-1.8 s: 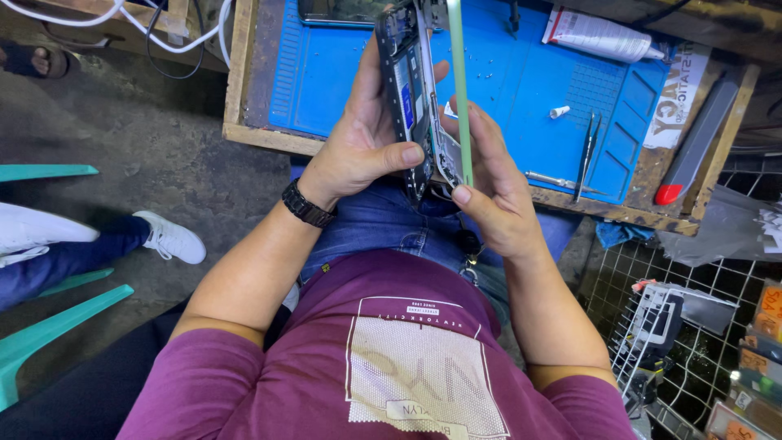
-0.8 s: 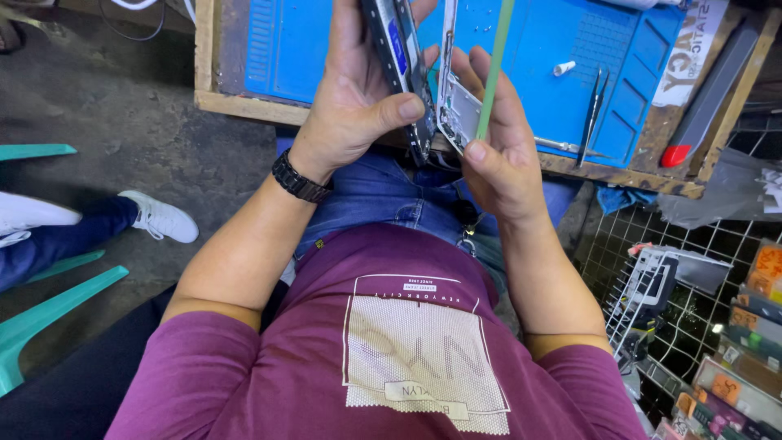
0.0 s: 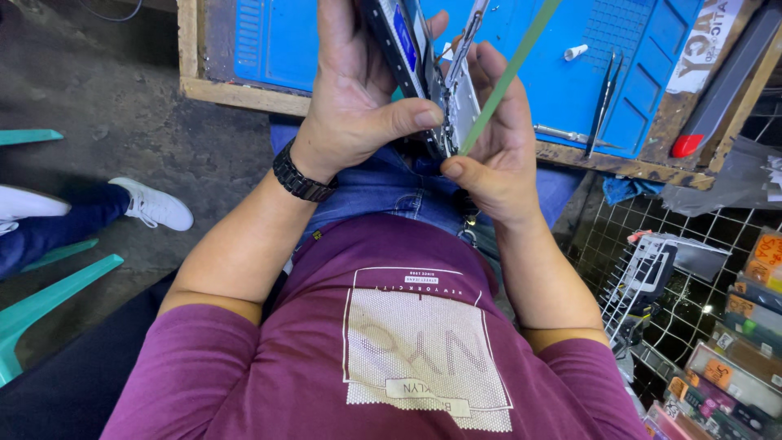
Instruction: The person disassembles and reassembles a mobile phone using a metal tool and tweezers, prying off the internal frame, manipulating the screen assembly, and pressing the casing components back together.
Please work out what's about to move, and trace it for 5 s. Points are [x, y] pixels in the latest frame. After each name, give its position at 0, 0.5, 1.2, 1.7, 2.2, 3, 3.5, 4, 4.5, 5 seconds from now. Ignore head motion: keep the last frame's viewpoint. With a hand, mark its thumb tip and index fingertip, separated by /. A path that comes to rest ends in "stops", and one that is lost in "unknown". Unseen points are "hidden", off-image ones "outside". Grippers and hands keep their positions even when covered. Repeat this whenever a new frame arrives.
phone body with screen and battery: [409, 55] [413, 27] [403, 26] [414, 12] [422, 1] outside [431, 1] [438, 37] [416, 51] [414, 144]
green phone frame: [489, 71] [438, 49] [423, 34] [422, 24] [430, 16] [429, 2] [429, 15] [441, 42] [418, 57] [416, 144]
left hand: [435, 117]/outside [441, 65]/outside [414, 61]/outside [368, 19]/outside outside [417, 4]/outside outside outside outside [381, 91]/[372, 79]
right hand: [445, 170]/[486, 58] [426, 145]/[463, 41] [442, 138]/[475, 90] [460, 109]/[479, 85] [474, 82]/[499, 58] [484, 70]/[495, 44] [498, 89]/[508, 88] [465, 131]/[463, 131] [477, 157]/[508, 93] [460, 210]/[458, 183]

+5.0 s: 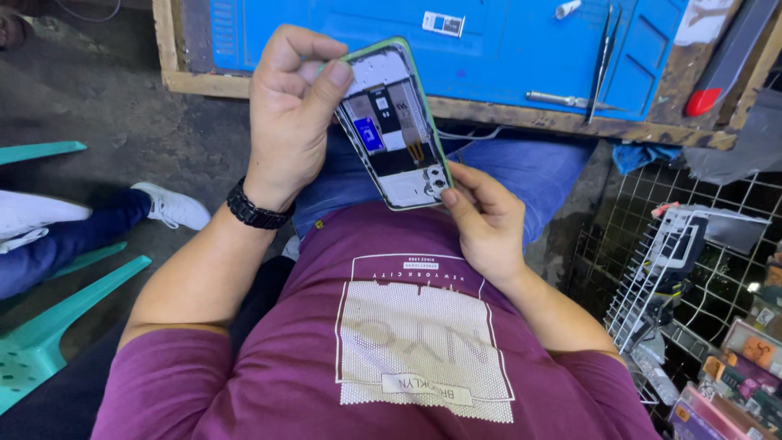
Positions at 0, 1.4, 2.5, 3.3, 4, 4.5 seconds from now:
phone body with screen and battery: [389, 127] [449, 252] [407, 231] [420, 225] [436, 223] [444, 220]
green phone frame: [391, 127] [451, 253] [408, 233] [423, 241] [442, 236] [455, 233]
left hand: [343, 72]/[334, 60] [443, 270]/[434, 243] [407, 241]/[405, 229] [407, 249]/[408, 234] [418, 238]/[419, 226] [429, 236]/[432, 223]
right hand: [446, 195]/[443, 166] [477, 262]/[474, 235] [423, 245]/[416, 226] [437, 250]/[429, 226] [463, 242]/[458, 225] [465, 243]/[461, 222]

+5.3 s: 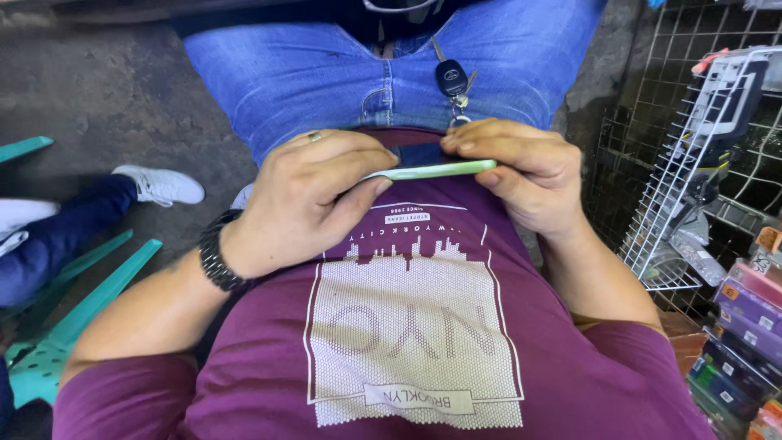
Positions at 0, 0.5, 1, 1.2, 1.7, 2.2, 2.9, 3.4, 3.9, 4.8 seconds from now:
phone body with screen and battery: [422, 159] [391, 122] [416, 144] [412, 149] [400, 140] [386, 138] [365, 139] [369, 131] [384, 120] [423, 110]
green phone frame: [428, 171] [402, 122] [415, 129] [411, 139] [395, 123] [378, 121] [357, 125] [364, 120] [382, 102] [425, 106]
left hand: [392, 189]/[395, 162] [405, 45]/[414, 66] [386, 155]/[403, 136] [393, 157]/[398, 134] [365, 135]/[367, 115] [373, 133]/[370, 116] [352, 136]/[349, 119] [352, 132]/[347, 114] [338, 124]/[342, 103] [379, 128]/[376, 107]
right hand: [477, 172]/[461, 149] [485, 164]/[484, 84] [464, 132]/[462, 110] [442, 150]/[437, 127] [454, 124]/[449, 108] [405, 124]/[396, 110] [376, 127]/[364, 112] [389, 130]/[376, 109] [426, 101]/[421, 74] [478, 105]/[479, 85]

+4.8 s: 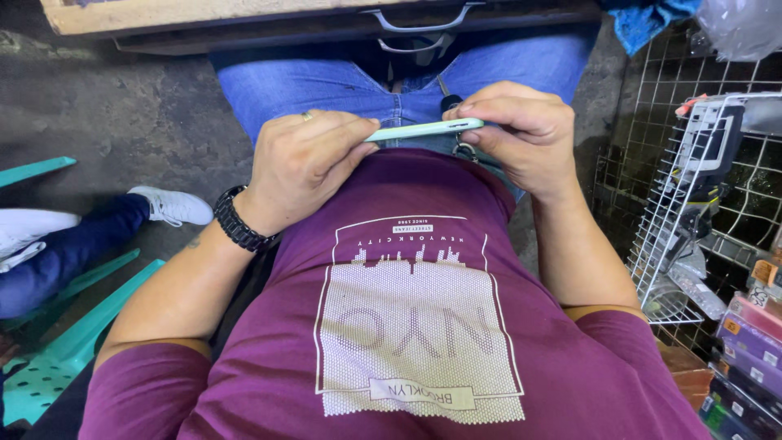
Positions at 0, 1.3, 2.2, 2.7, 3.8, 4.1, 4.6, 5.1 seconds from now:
phone body with screen and battery: [413, 133] outside outside outside outside outside outside outside
green phone frame: [415, 130] outside outside outside outside outside outside outside
left hand: [374, 148]/[371, 128] [423, 67]/outside outside outside outside outside outside outside
right hand: [463, 130]/[462, 112] [447, 0]/outside outside outside outside outside outside outside

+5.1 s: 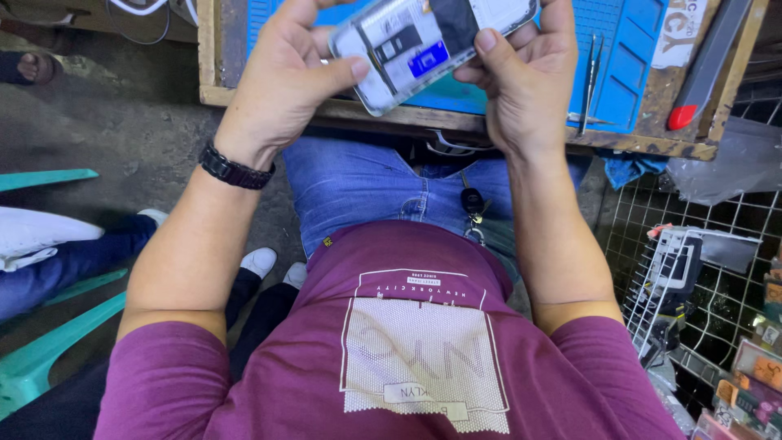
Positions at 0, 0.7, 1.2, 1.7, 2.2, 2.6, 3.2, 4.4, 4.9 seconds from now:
phone body with screen and battery: [430, 37] [418, 11] [409, 68] [386, 18] [361, 42] [346, 49] [319, 60] stops
green phone frame: [430, 40] [423, 18] [408, 62] [391, 19] [363, 42] [358, 49] [306, 63] stops
metal precision screwdriver: [584, 119] [584, 119] [584, 119] [584, 119] [584, 119] [560, 107] [564, 111] [566, 72] [501, 44]
left hand: [367, 67]/outside outside [379, 43]/[388, 9] [399, 49]/outside [360, 85]/[361, 0] [344, 96]/[375, 28] [346, 64]/[350, 6] [305, 18]/[300, 15] [408, 85]/[411, 82]
right hand: [484, 31]/outside [468, 31]/outside [419, 34]/outside outside [405, 31]/[411, 6] [573, 123]/[572, 106] [576, 123]/[579, 116] [570, 76]/[650, 44] [512, 54]/[593, 12]

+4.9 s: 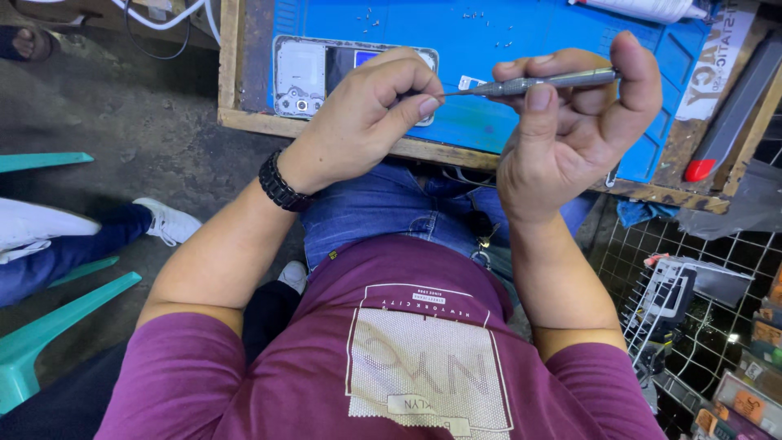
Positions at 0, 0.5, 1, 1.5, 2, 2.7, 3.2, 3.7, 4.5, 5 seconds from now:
metal precision screwdriver: [540, 83] [530, 81] [494, 28] [479, 28] [449, 40] hidden hidden hidden [468, 5] [518, 28]
left hand: [431, 104]/[434, 101] [432, 100]/[432, 95] [431, 55]/[435, 48] [409, 59]/[433, 52] [396, 123]/[406, 40] [407, 119]/[396, 68] [399, 122]/[397, 53] [353, 52]/[355, 45] [387, 7]/[383, 5] [421, 52]/[419, 54]
right hand: [539, 86]/[623, 55] [519, 81]/[596, 47] [481, 31]/outside [470, 34]/outside [465, 36]/[499, 14] [470, 49]/[496, 29] [462, 57]/[488, 39] [466, 67]/[495, 49] [506, 24]/[512, 8] [501, 43]/outside

